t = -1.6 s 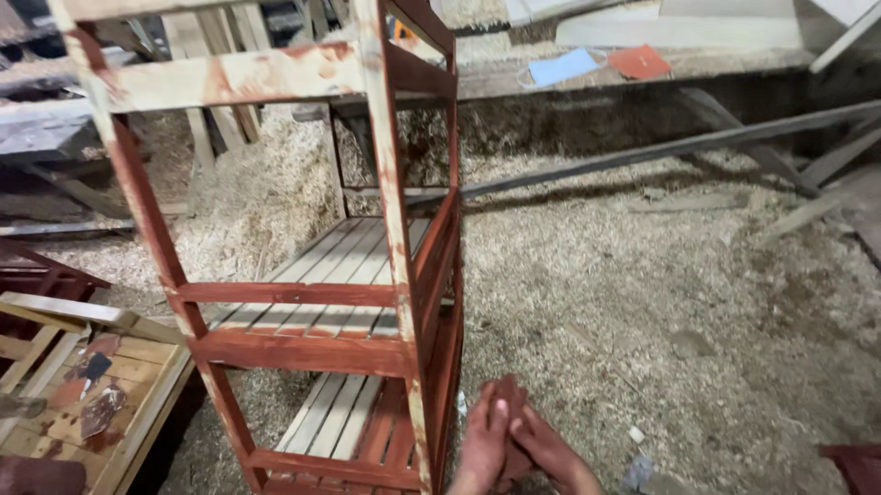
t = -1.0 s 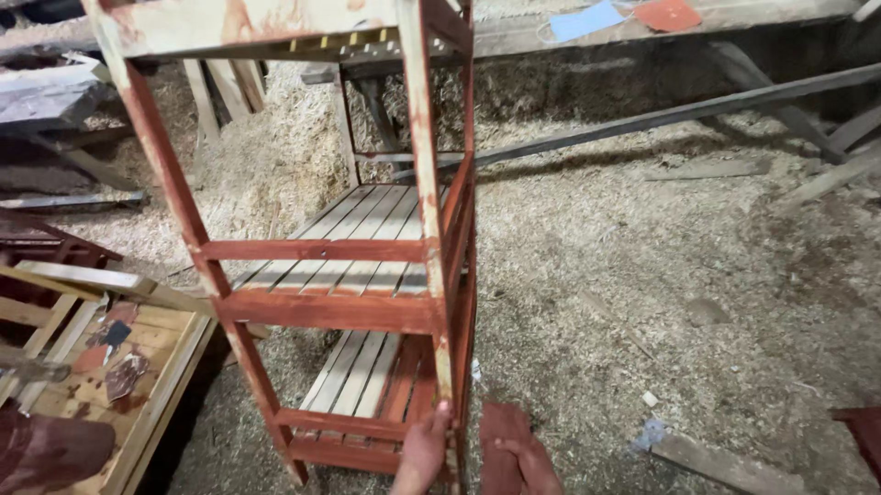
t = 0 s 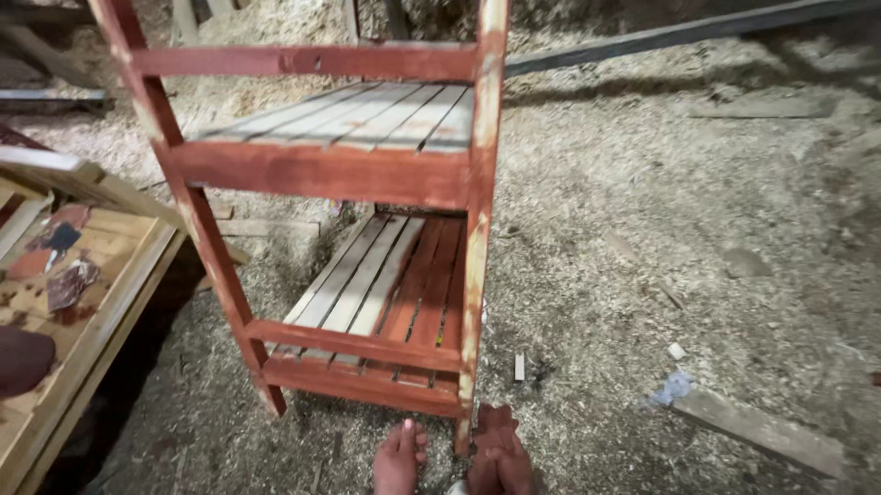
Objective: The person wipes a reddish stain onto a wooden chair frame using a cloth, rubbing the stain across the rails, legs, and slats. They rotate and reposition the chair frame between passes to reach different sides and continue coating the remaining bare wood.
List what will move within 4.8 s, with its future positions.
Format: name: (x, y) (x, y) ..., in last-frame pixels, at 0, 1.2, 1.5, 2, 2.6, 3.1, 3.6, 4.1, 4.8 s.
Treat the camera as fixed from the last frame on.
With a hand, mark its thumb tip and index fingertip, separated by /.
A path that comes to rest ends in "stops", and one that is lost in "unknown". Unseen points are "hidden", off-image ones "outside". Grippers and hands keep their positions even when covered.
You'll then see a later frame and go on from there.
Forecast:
reddish-brown staining cloth: (491, 443) (484, 346) (494, 264) (503, 62) outside hidden outside outside outside
left hand: (412, 404)/(428, 410) (400, 318)/(418, 332) (396, 233)/(413, 249) (433, 25)/(448, 66) outside outside outside outside outside
right hand: (474, 432)/(473, 396) (483, 328)/(487, 284) (491, 244)/(491, 223) (506, 38)/(497, 1) outside unknown

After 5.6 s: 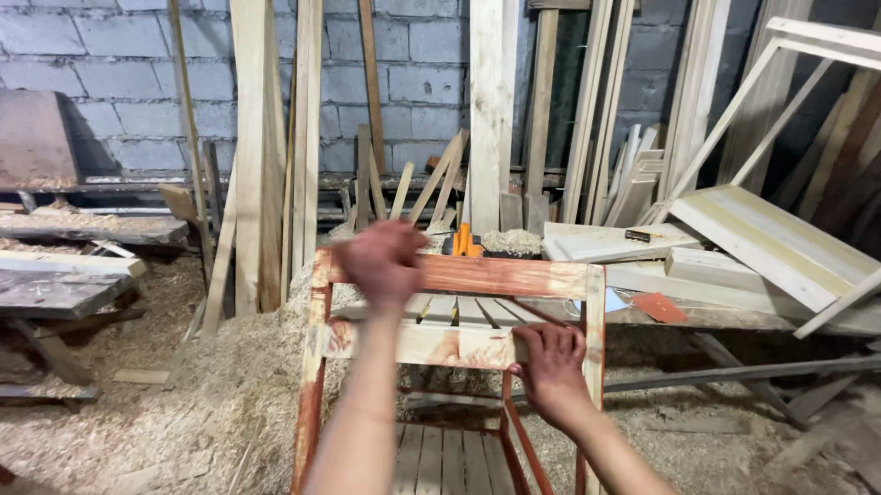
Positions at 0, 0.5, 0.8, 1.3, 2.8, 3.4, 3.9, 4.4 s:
reddish-brown staining cloth: (383, 250) (500, 264) (360, 248) (569, 279) (331, 271) (351, 265) (417, 270) (548, 288)
left hand: (408, 220)/(419, 243) (548, 271)/(534, 255) (390, 245)/(375, 230) (581, 287)/(596, 262) (366, 256)/(347, 249) (369, 263)/(349, 235) (444, 270)/(436, 265) (563, 305)/(582, 286)
right hand: (511, 365)/(519, 329) (515, 368)/(525, 331) (512, 369)/(521, 331) (520, 370)/(535, 346) (560, 371)/(586, 323) (580, 375)/(590, 328) (582, 384)/(601, 287) (578, 385)/(594, 288)

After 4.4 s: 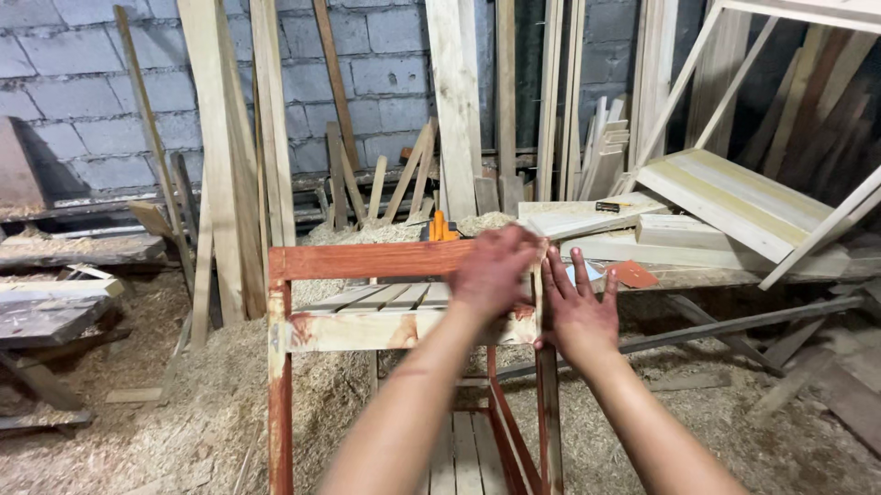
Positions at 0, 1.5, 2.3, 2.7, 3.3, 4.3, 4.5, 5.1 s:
reddish-brown staining cloth: (501, 264) (368, 264) (387, 266) (229, 306) (388, 332) (311, 336) (373, 329) (443, 328)
left hand: (516, 279)/(533, 259) (378, 287)/(382, 256) (405, 299)/(413, 260) (242, 292)/(244, 281) (407, 333)/(376, 311) (326, 311)/(320, 311) (385, 312)/(378, 311) (451, 314)/(448, 283)
right hand: (538, 353)/(545, 260) (535, 347)/(588, 257) (536, 340)/(597, 262) (535, 337)/(592, 256) (536, 337)/(601, 269) (535, 332)/(602, 289) stops

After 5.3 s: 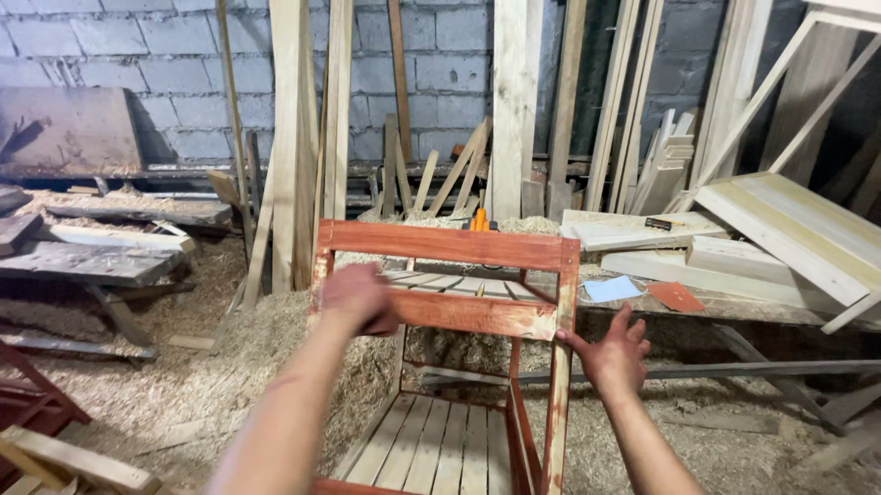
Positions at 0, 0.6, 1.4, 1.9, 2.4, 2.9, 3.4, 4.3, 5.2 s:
reddish-brown staining cloth: (372, 308) (534, 321) (320, 303) (313, 308) (322, 298) (321, 299) (534, 323) (541, 324) (526, 339)
left hand: (387, 282)/(381, 270) (548, 316)/(547, 303) (335, 301)/(334, 297) (329, 306)/(339, 308) (339, 288)/(346, 287) (331, 293)/(335, 283) (563, 336)/(558, 325) (564, 331)/(549, 308) (539, 365)/(549, 329)
right hand: (557, 334)/(633, 303) (565, 333)/(629, 311) (562, 333)/(630, 298) (561, 329)/(590, 282) (560, 329)/(580, 284) (557, 333)/(576, 291) (583, 336)/(577, 294) (603, 345)/(572, 298) (607, 351)/(569, 298)

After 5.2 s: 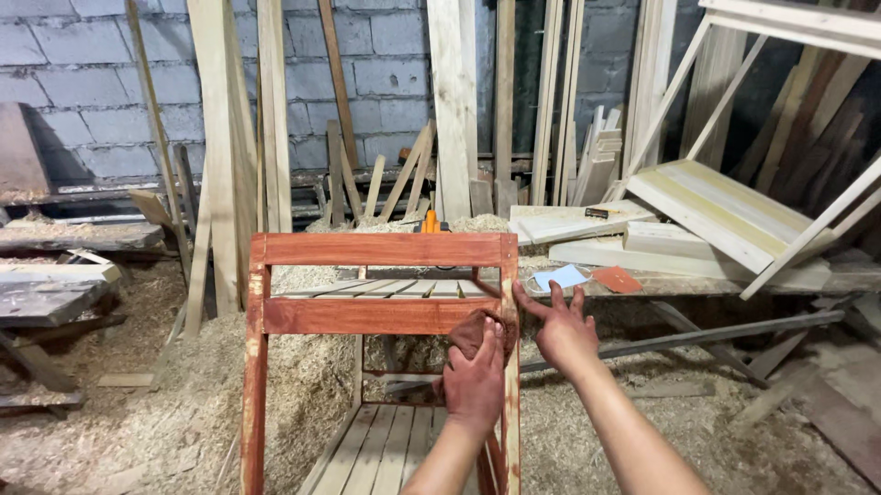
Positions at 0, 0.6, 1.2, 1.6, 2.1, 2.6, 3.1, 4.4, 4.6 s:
reddish-brown staining cloth: (476, 334) (265, 332) (451, 341) (284, 331) (353, 312) (446, 315) (210, 339) (377, 464) (398, 457)
left hand: (490, 358)/(497, 322) (276, 331)/(271, 311) (454, 351)/(470, 322) (281, 334)/(279, 316) (371, 313)/(344, 295) (460, 316)/(464, 286) (223, 325)/(220, 320) outside/(371, 456) (331, 473)/(370, 448)
right hand: (552, 337)/(513, 290) (556, 340)/(515, 285) (555, 339)/(515, 285) (557, 341)/(514, 286) (546, 346)/(514, 288) (556, 340)/(517, 291) (546, 337)/(521, 285) (413, 390)/(404, 386) (451, 393)/(445, 377)

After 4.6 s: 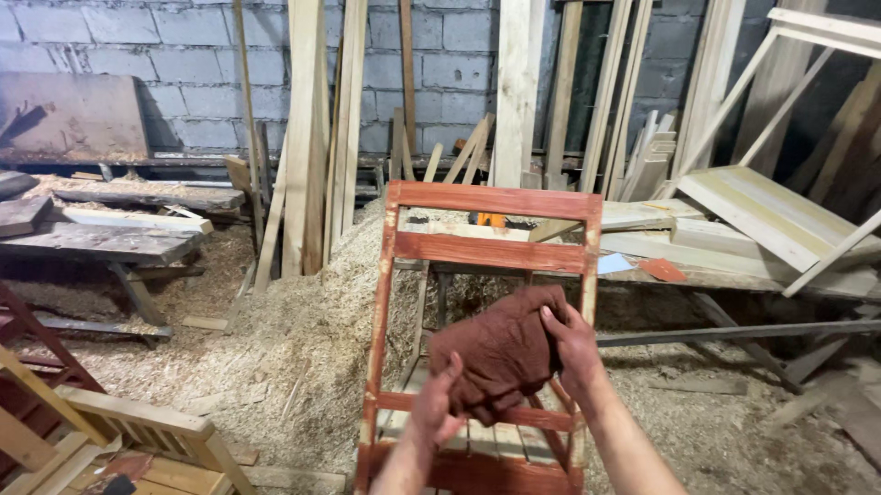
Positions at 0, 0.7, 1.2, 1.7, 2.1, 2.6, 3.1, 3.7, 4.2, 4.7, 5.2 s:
reddish-brown staining cloth: (498, 353) (564, 391) (502, 386) (527, 363) (535, 342) (500, 347) (468, 327) (403, 245) (549, 261) (412, 257) (542, 257)
left hand: (454, 352)/(470, 352) (553, 318)/(550, 347) (481, 327)/(468, 344) (586, 419)/(553, 375) (476, 340)/(471, 350) (459, 322)/(489, 324) (465, 318)/(479, 311) (434, 268)/(406, 227) (578, 283)/(569, 246) (421, 270)/(421, 247) (560, 271)/(571, 248)
right hand: (545, 308)/(536, 299) (570, 391)/(548, 404) (562, 375)/(528, 374) (554, 353)/(528, 355) (535, 339)/(539, 324) (549, 332)/(530, 327) (481, 340)/(474, 318) (567, 307)/(601, 271) (570, 326)/(601, 275) (564, 318)/(600, 274) (556, 327)/(608, 272)

